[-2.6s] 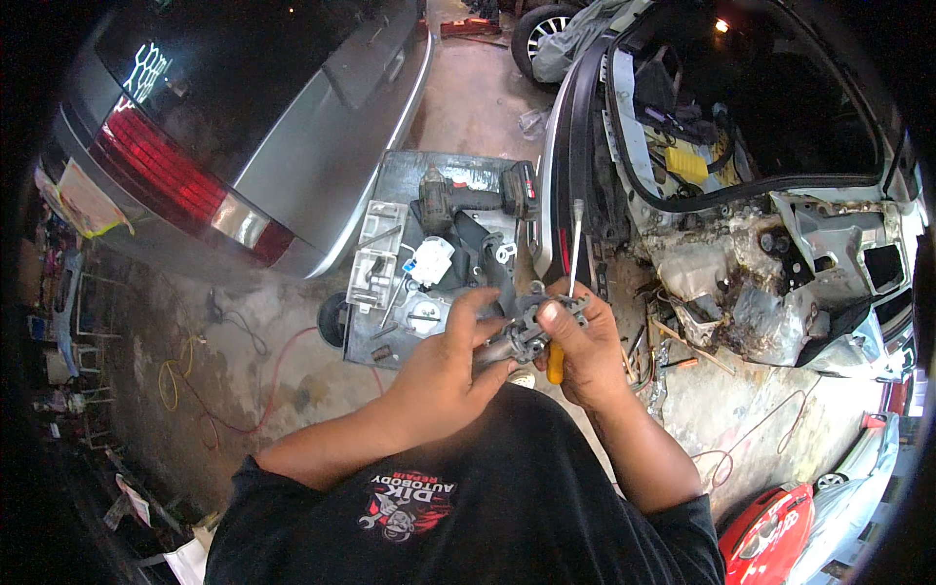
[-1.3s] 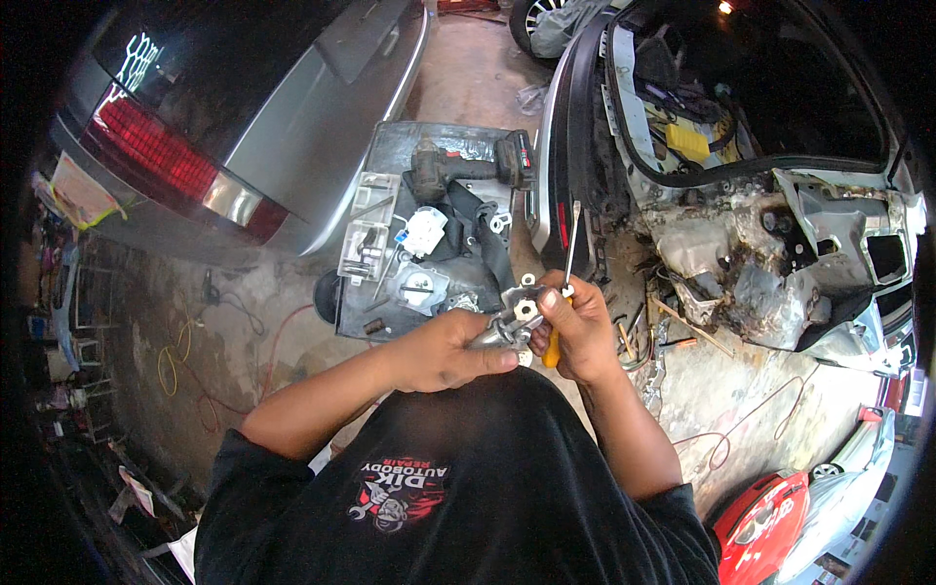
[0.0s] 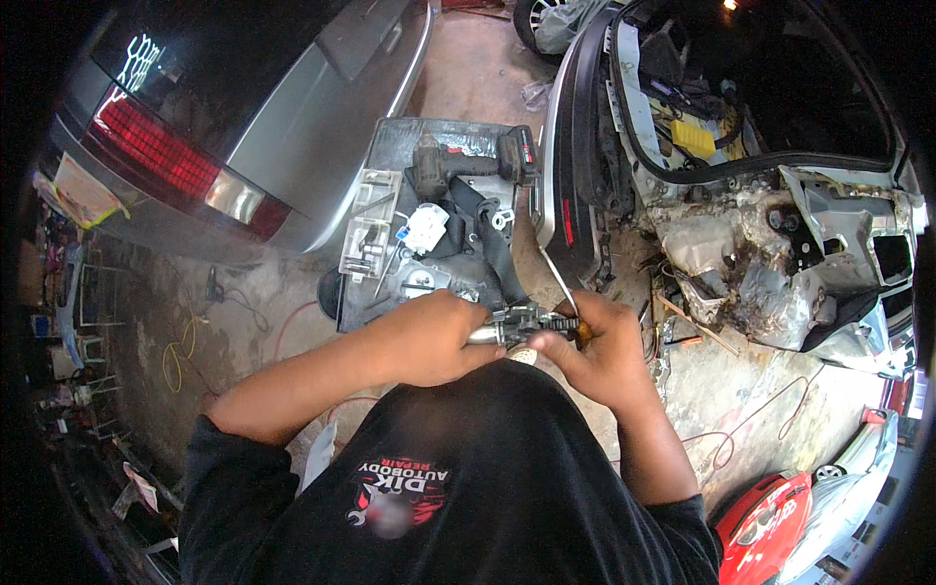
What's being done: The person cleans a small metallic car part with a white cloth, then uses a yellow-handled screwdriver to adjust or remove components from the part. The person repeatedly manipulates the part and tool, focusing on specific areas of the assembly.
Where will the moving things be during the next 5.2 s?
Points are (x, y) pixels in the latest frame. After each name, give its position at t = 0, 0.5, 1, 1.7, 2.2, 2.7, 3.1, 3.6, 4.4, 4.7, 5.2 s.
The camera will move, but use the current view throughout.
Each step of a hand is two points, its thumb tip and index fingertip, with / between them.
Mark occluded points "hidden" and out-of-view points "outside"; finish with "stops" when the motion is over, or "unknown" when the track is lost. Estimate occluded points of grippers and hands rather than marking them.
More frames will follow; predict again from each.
metal seatbelt pretensioner with tube: (509, 326) (506, 292) (489, 296) (481, 291) (478, 286) (481, 285) (478, 295) (475, 281) (476, 282) (460, 252) (432, 235)
yellow-handled screwdriver: (567, 297) (561, 259) (520, 262) (507, 253) (508, 249) (517, 250) (503, 251) (503, 239) (509, 236) (552, 233) (495, 338)
left hand: (498, 357)/(469, 338) (501, 321)/(468, 310) (477, 321)/(447, 304) (467, 316)/(444, 289) (467, 314)/(446, 282) (480, 309)/(447, 292) (468, 322)/(446, 291) (477, 309)/(448, 291) (475, 310)/(454, 303) (474, 294)/(460, 258) (450, 267)/(425, 223)
right hand: (528, 341)/(558, 327) (531, 266)/(552, 283) (505, 274)/(522, 280) (499, 259)/(510, 278) (494, 252)/(510, 270) (506, 251)/(520, 274) (496, 257)/(509, 284) (498, 244)/(514, 255) (491, 241)/(511, 252) (533, 252)/(540, 231) (483, 357)/(478, 315)

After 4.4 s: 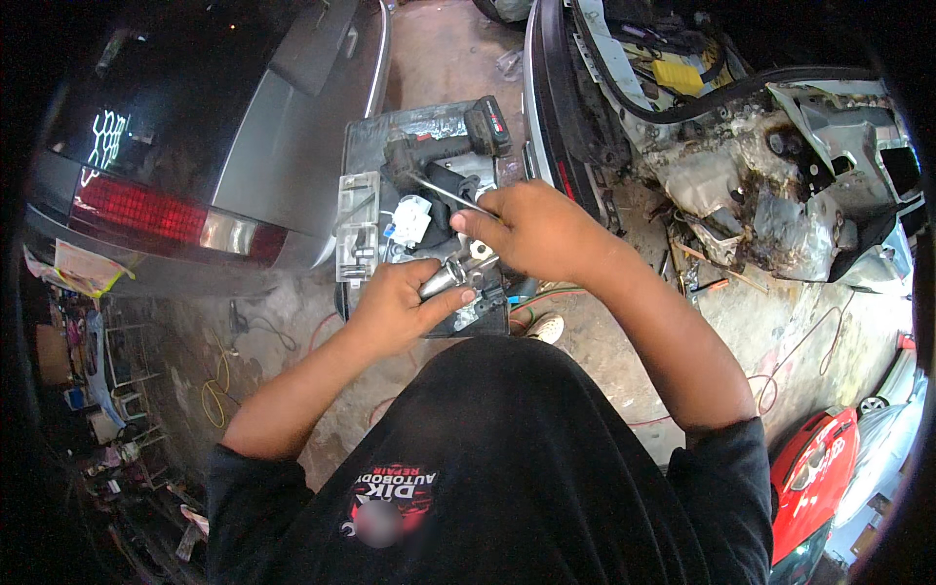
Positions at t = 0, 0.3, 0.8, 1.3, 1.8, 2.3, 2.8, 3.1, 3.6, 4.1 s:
metal seatbelt pretensioner with tube: (461, 266) (439, 239) (404, 228) (396, 212) (446, 233) (459, 249) (469, 251) (478, 264) (508, 292) (505, 331)
yellow-handled screwdriver: (483, 212) (526, 200) (483, 322) (468, 311) (536, 212) (515, 181) (517, 191) (530, 215) (583, 287) (586, 291)
left hand: (465, 295)/(446, 291) (459, 279)/(442, 245) (427, 257)/(397, 217) (420, 250)/(386, 205) (458, 281)/(433, 226) (465, 286)/(448, 254) (470, 283)/(445, 272) (465, 294)/(438, 281) (463, 352)/(456, 301) (483, 392)/(457, 332)
right hand: (461, 222)/(491, 229) (508, 224)/(515, 200) (471, 345)/(463, 301) (452, 329)/(443, 284) (504, 231)/(510, 194) (471, 238)/(490, 196) (488, 229)/(502, 210) (498, 256)/(504, 250) (560, 291)/(550, 269) (540, 337)/(520, 281)

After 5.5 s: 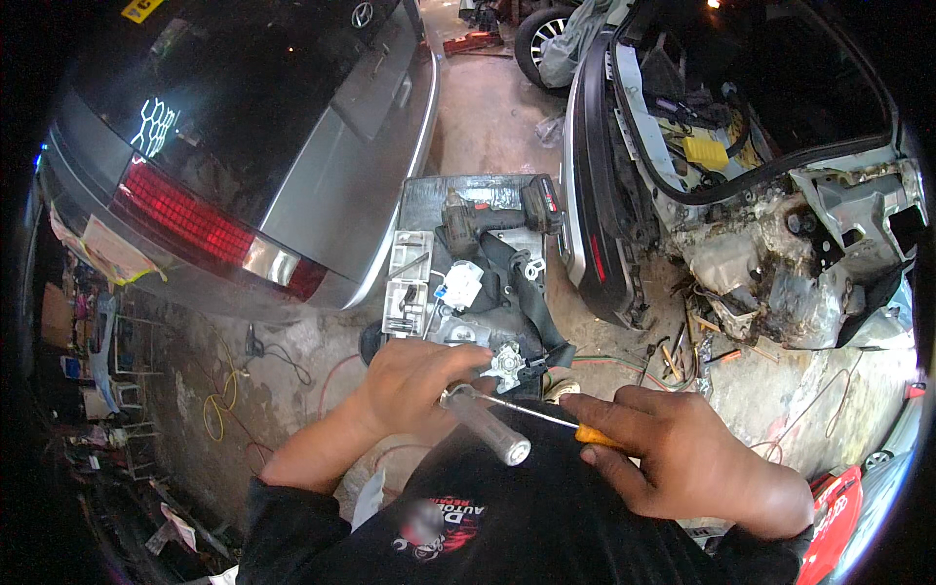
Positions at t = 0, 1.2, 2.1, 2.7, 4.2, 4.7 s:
metal seatbelt pretensioner with tube: (471, 411) (510, 434) (511, 447) (511, 434) (515, 410) (517, 394)
yellow-handled screwdriver: (573, 427) (585, 440) (581, 448) (573, 394) (580, 362) (580, 359)
left hand: (483, 391)/(486, 354) (500, 455)/(524, 428) (503, 463)/(530, 435) (499, 452)/(496, 422) (504, 419)/(489, 394) (499, 407)/(487, 376)
right hand: (595, 459)/(575, 404) (601, 452)/(578, 428) (604, 457)/(585, 441) (542, 437)/(546, 419) (552, 396)/(559, 397) (553, 391)/(570, 409)

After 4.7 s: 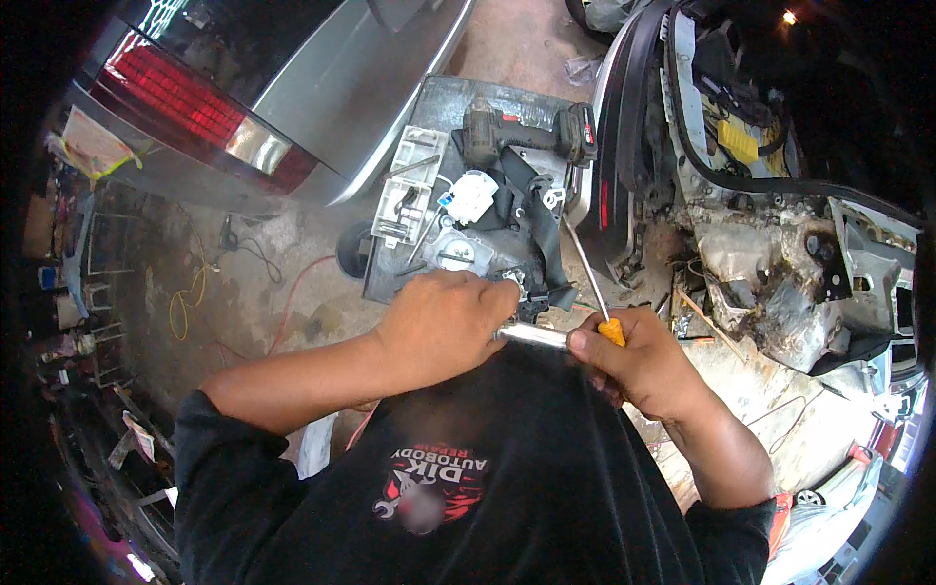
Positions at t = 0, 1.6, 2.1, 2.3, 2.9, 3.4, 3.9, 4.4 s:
metal seatbelt pretensioner with tube: (524, 333) (535, 338) (526, 341) (535, 331) (516, 297) (487, 325) (490, 321) (491, 342)
yellow-handled screwdriver: (604, 310) (640, 312) (626, 325) (644, 320) (605, 335) (549, 379) (536, 378) (570, 362)
left hand: (497, 343)/(492, 305) (512, 369)/(520, 321) (500, 363)/(510, 312) (493, 381)/(496, 280) (444, 248)/(482, 221) (420, 254)/(448, 236) (416, 244)/(449, 232) (411, 243)/(446, 232)
right hand: (569, 339)/(580, 362) (599, 351)/(599, 349) (585, 356)/(587, 349) (601, 350)/(596, 344) (554, 361)/(559, 337) (512, 392)/(529, 363) (509, 387)/(524, 359) (556, 403)/(514, 429)

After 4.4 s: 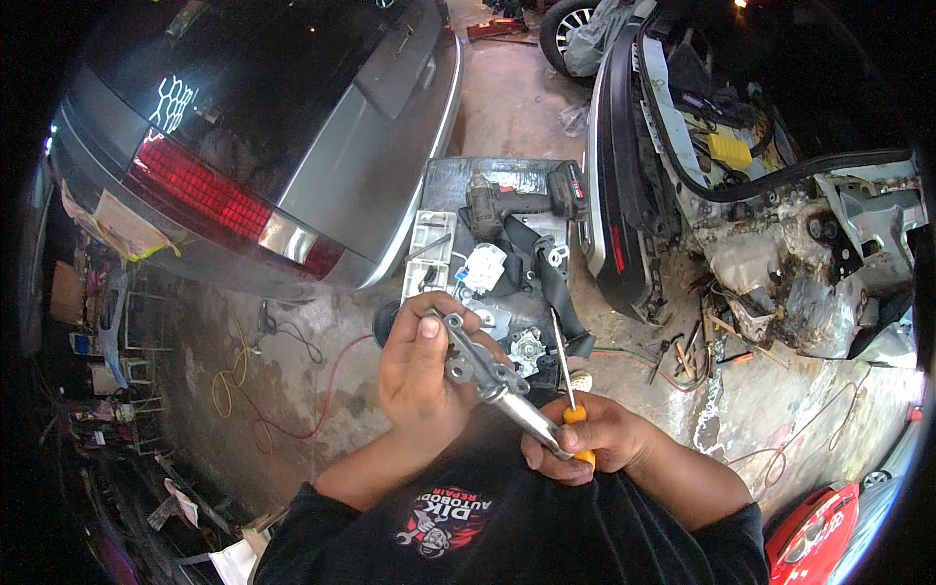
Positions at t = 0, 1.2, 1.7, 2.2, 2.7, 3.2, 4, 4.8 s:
metal seatbelt pretensioner with tube: (497, 389) (479, 354) (483, 350) (483, 353) (490, 356) (488, 359) (490, 358) (496, 354)
yellow-handled screwdriver: (572, 398) (582, 392) (571, 386) (543, 392) (558, 392) (558, 388) (542, 381) (552, 359)
left hand: (421, 317)/(450, 305) (440, 286)/(468, 255) (463, 282)/(490, 263) (449, 273)/(486, 296) (475, 285)/(507, 299) (471, 289)/(508, 300) (479, 291)/(508, 305) (494, 285)/(515, 308)
right hand: (562, 434)/(532, 463) (590, 423)/(587, 386) (586, 407)/(584, 378) (546, 414)/(558, 395) (547, 401)/(555, 409) (548, 397)/(571, 419) (543, 388)/(561, 389) (548, 365)/(558, 367)

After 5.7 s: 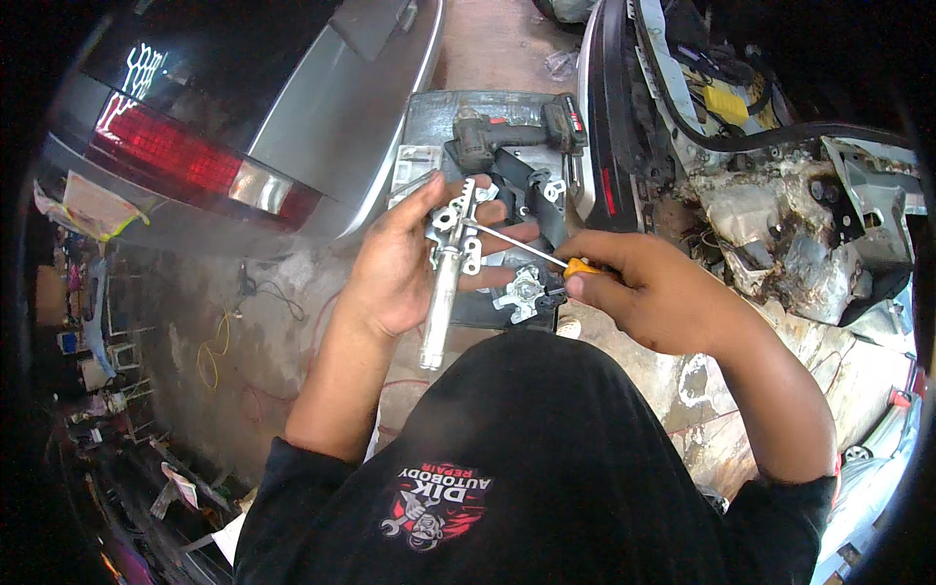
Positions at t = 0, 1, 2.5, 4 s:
metal seatbelt pretensioner with tube: (449, 266) (445, 256) (483, 281) (563, 331)
yellow-handled screwdriver: (563, 263) (589, 231) (569, 292) (662, 289)
left hand: (432, 170)/(492, 185) (467, 167)/(521, 210) (529, 211)/(531, 230) (564, 371)/(570, 303)
right hand: (569, 287)/(570, 282) (601, 250)/(616, 232) (553, 296)/(572, 295) (612, 331)/(610, 311)

